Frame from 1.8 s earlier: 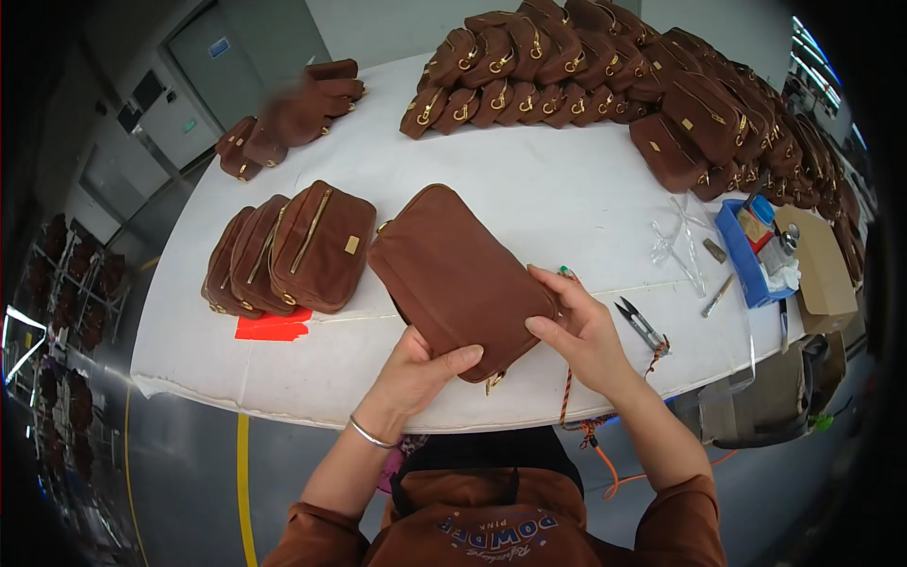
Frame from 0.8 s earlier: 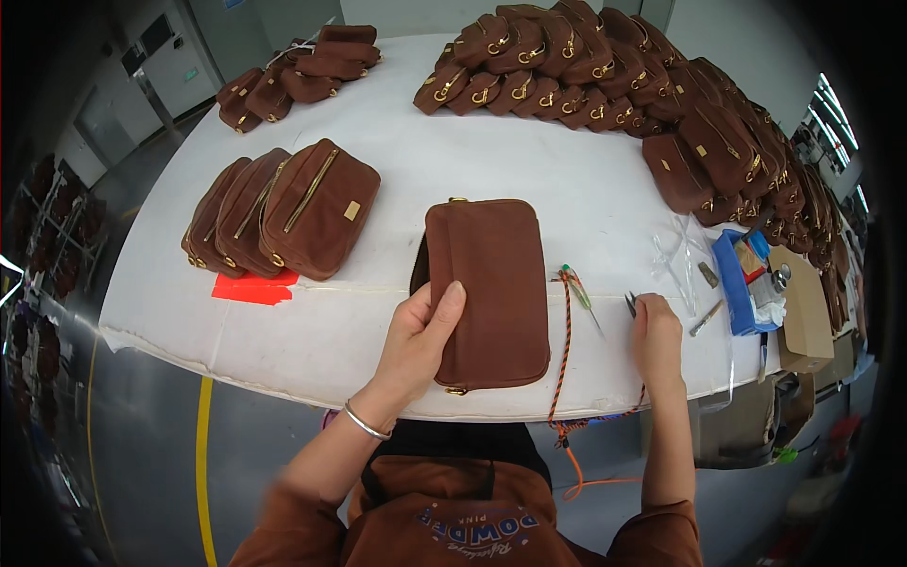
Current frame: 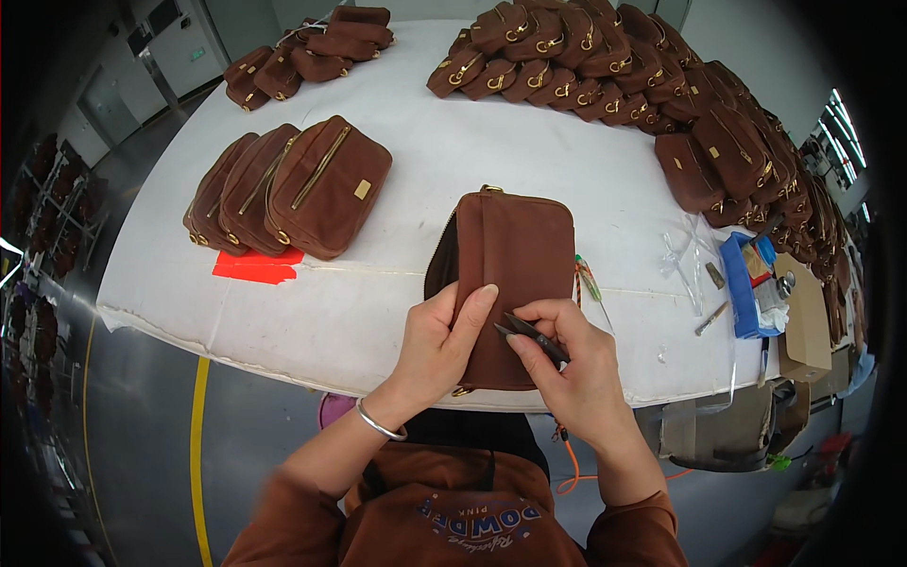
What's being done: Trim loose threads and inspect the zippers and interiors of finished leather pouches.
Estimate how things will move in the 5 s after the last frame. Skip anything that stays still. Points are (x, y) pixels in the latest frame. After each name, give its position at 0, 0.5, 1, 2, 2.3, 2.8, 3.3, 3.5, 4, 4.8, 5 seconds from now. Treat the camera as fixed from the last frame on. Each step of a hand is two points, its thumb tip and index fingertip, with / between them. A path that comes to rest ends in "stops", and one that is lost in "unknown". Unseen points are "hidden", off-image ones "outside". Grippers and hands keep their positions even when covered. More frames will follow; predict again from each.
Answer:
brown leather pouch with gold zippers: (509, 286) (515, 284) (518, 284) (517, 284) (513, 286) (497, 287) (532, 252) (532, 250) (532, 252) (499, 273) (503, 271)
black thread snips on a cord: (533, 336) (537, 343) (539, 345) (532, 358) (525, 363) (582, 327) (636, 266) (642, 278) (638, 301) (614, 349) (592, 352)
left hand: (490, 290)/(490, 307) (501, 297)/(490, 313) (502, 298)/(490, 312) (499, 301)/(484, 315) (494, 293)/(482, 314) (479, 271)/(493, 268) (504, 257)/(522, 228) (478, 208)/(515, 199) (488, 263)/(513, 245) (512, 335)/(512, 285) (517, 340)/(517, 291)
right hand: (518, 342)/(528, 316) (520, 349)/(531, 326) (525, 349)/(535, 327) (518, 358)/(528, 337) (512, 367)/(519, 349) (536, 326)/(549, 296) (582, 256)/(587, 214) (588, 263)/(589, 221) (586, 284)/(592, 247) (567, 339)/(580, 303) (549, 336)/(561, 307)

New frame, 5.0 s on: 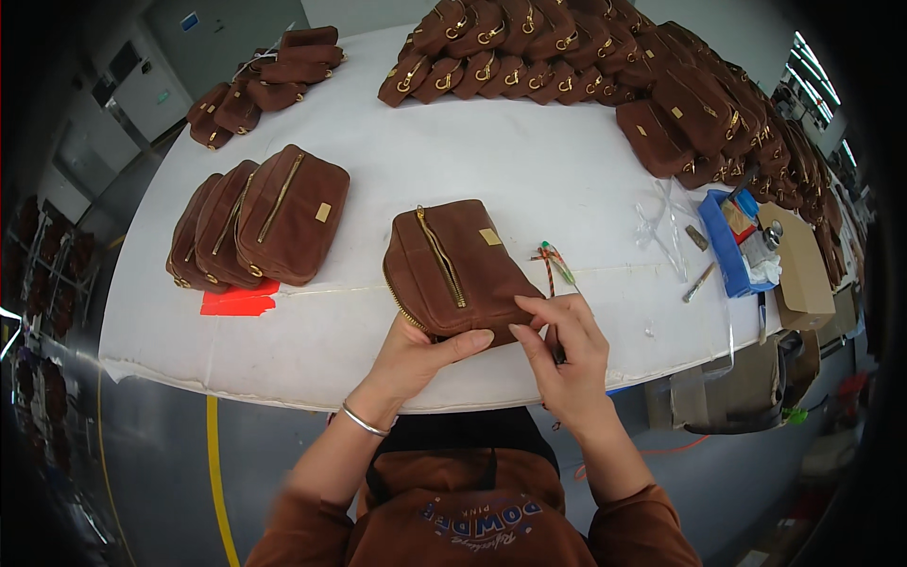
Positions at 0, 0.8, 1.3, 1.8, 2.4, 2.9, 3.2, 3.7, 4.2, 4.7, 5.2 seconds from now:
brown leather pouch with gold zippers: (462, 272) (452, 269) (452, 275) (443, 271) (450, 261) (419, 248) (426, 246) (448, 275) (448, 275) (447, 271) (440, 255)
black thread snips on a cord: (556, 343) (583, 328) (548, 355) (512, 380) (498, 374) (424, 435) (494, 359) (576, 309) (540, 334) (504, 357) (555, 322)
left hand: (486, 339)/(481, 289) (473, 344)/(470, 302) (417, 295)/(437, 275) (428, 312)/(435, 279) (446, 312)/(446, 279) (406, 292)/(410, 257) (422, 309)/(420, 271) (438, 313)/(439, 277) (418, 306)/(425, 259) (435, 324)/(434, 266) (437, 320)/(429, 259)
right hand: (519, 330)/(525, 299) (544, 316)/(548, 324) (386, 458)/(385, 449) (458, 382)/(467, 372) (464, 363)/(473, 354) (399, 434)/(400, 418) (457, 342)/(474, 342) (543, 291)/(545, 324) (380, 467)/(377, 442) (461, 353)/(472, 334) (406, 443)/(399, 423)

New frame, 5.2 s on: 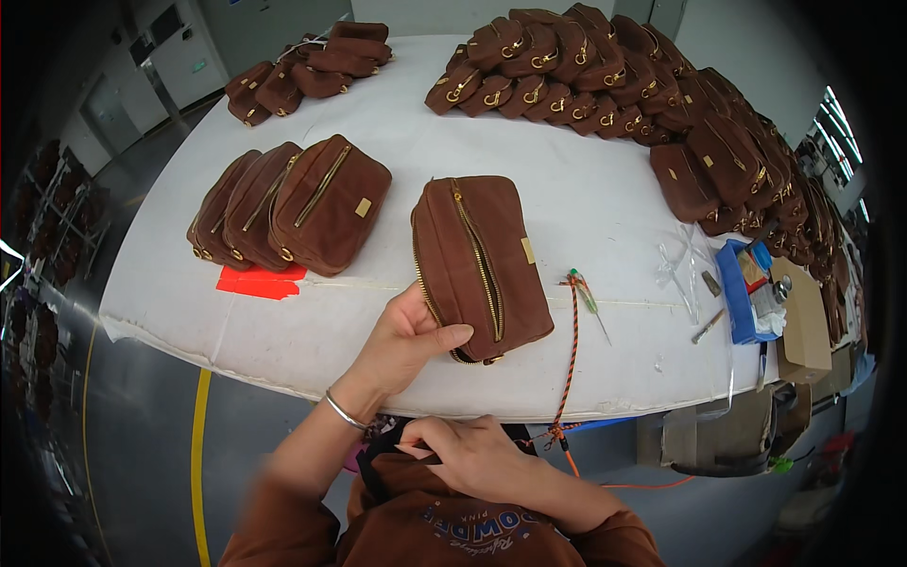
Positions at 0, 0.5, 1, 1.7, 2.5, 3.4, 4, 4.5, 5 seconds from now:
brown leather pouch with gold zippers: (480, 266) (481, 273) (508, 291) (516, 291) (490, 315) (474, 343) (470, 304) (475, 301) (468, 299)
black thread snips on a cord: (576, 345) (608, 325) (627, 372) (627, 372) (627, 372) (627, 372) (610, 327) (553, 334) (501, 318)
left hand: (470, 328)/(468, 269) (469, 354)/(474, 292) (488, 386)/(498, 338) (486, 384)/(501, 343) (469, 419)/(480, 394) (408, 338)/(402, 336) (452, 322)/(453, 329) (471, 324)/(472, 328) (469, 331)/(468, 333)
right hand: (420, 445)/(417, 424) (598, 322)/(615, 303) (529, 306)/(546, 284) (555, 280)/(566, 287) (485, 257)/(493, 270) (459, 399)/(442, 344) (626, 345)/(621, 315) (561, 324)/(545, 307) (511, 341)/(502, 313)

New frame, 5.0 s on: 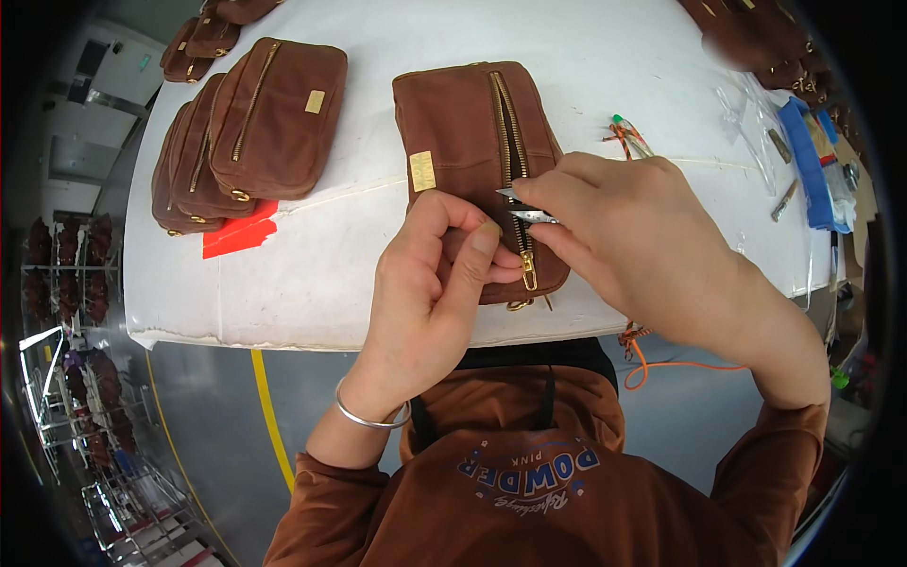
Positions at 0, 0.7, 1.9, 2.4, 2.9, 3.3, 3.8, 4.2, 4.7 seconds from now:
brown leather pouch with gold zippers: (479, 180) (483, 181) (488, 181) (488, 181) (488, 181) (488, 181) (488, 181) (484, 158) (466, 71)
black thread snips on a cord: (536, 213) (539, 239) (560, 250) (584, 259) (543, 255) (575, 218) (614, 169) (543, 147) (518, 37)
left hand: (490, 229)/(490, 231) (479, 227)/(475, 230) (388, 363)/(368, 366) (486, 283)/(477, 275) (470, 263)/(461, 261) (475, 269)/(468, 265) (230, 307)/(207, 280) (441, 213)/(407, 162) (428, 179)/(390, 132)
right hand: (558, 234)/(536, 194) (564, 257)/(549, 224) (577, 265)/(572, 243) (589, 276)/(599, 254) (582, 275)/(580, 260) (584, 277)/(573, 261) (560, 182)/(571, 169) (506, 168)/(531, 193) (489, 66)/(503, 78)

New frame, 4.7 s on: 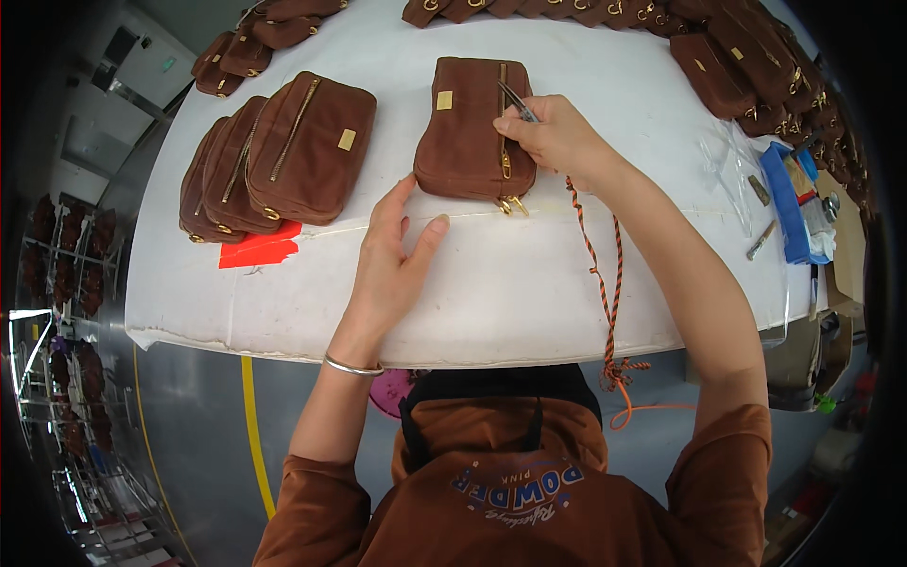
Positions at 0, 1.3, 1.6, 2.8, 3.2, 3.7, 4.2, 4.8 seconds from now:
brown leather pouch with gold zippers: (476, 130) (477, 127) (490, 86) (522, 152) (506, 150) (509, 151) (511, 154) (501, 155)
black thread snips on a cord: (520, 106) (575, 141) (635, 111) (648, 97) (565, 141) (585, 152) stops
left hand: (437, 220)/(406, 177) (475, 126)/(489, 120) (494, 67)/(481, 63) (511, 138)/(481, 64) (508, 146)/(476, 72) (517, 156)/(492, 80) (520, 163)/(501, 84) (518, 159)/(492, 85)
right hand: (495, 125)/(505, 136) (553, 133)/(540, 146) (613, 101)/(594, 105) (625, 110)/(633, 64) (548, 151)/(547, 82) (567, 157)/(558, 95) (568, 156)/(560, 96) (563, 149)/(546, 100)

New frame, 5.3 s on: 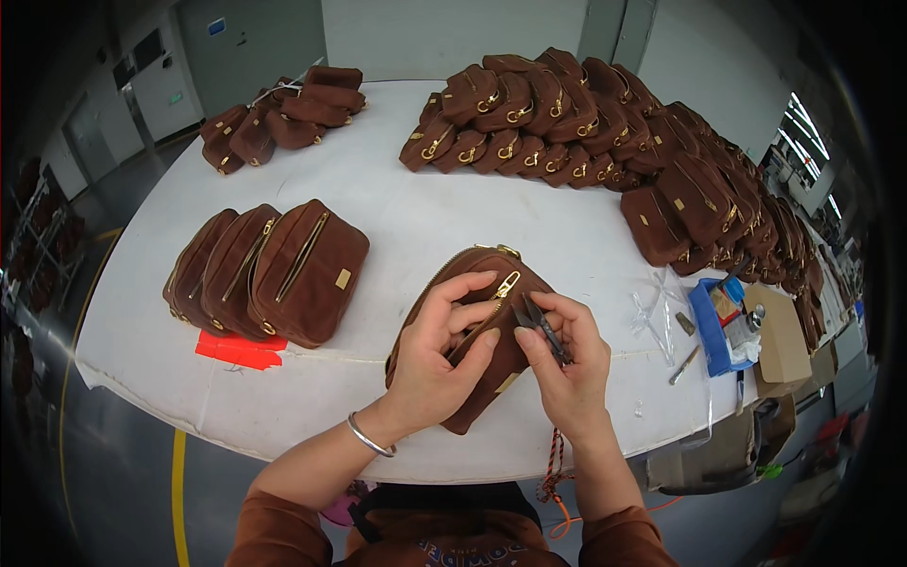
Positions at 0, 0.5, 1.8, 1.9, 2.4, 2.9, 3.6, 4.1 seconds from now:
brown leather pouch with gold zippers: (479, 337) (486, 309) (497, 305) (496, 305) (499, 308) (495, 314) (507, 341) (515, 345)
black thread snips on a cord: (546, 330) (541, 336) (526, 336) (524, 335) (530, 320) (597, 315) (618, 354) (618, 354)
left hand: (493, 337)/(484, 277) (484, 331)/(458, 259) (499, 358)/(486, 289) (498, 358)/(485, 290) (497, 358)/(477, 287) (461, 317)/(435, 249) (462, 321)/(467, 270) (455, 308)/(441, 260)
right hand: (519, 332)/(534, 298) (514, 331)/(532, 301) (515, 329)/(526, 309) (514, 330)/(525, 309) (522, 329)/(532, 310) (605, 316)/(622, 296) (533, 317)/(551, 273) (531, 320)/(570, 273)

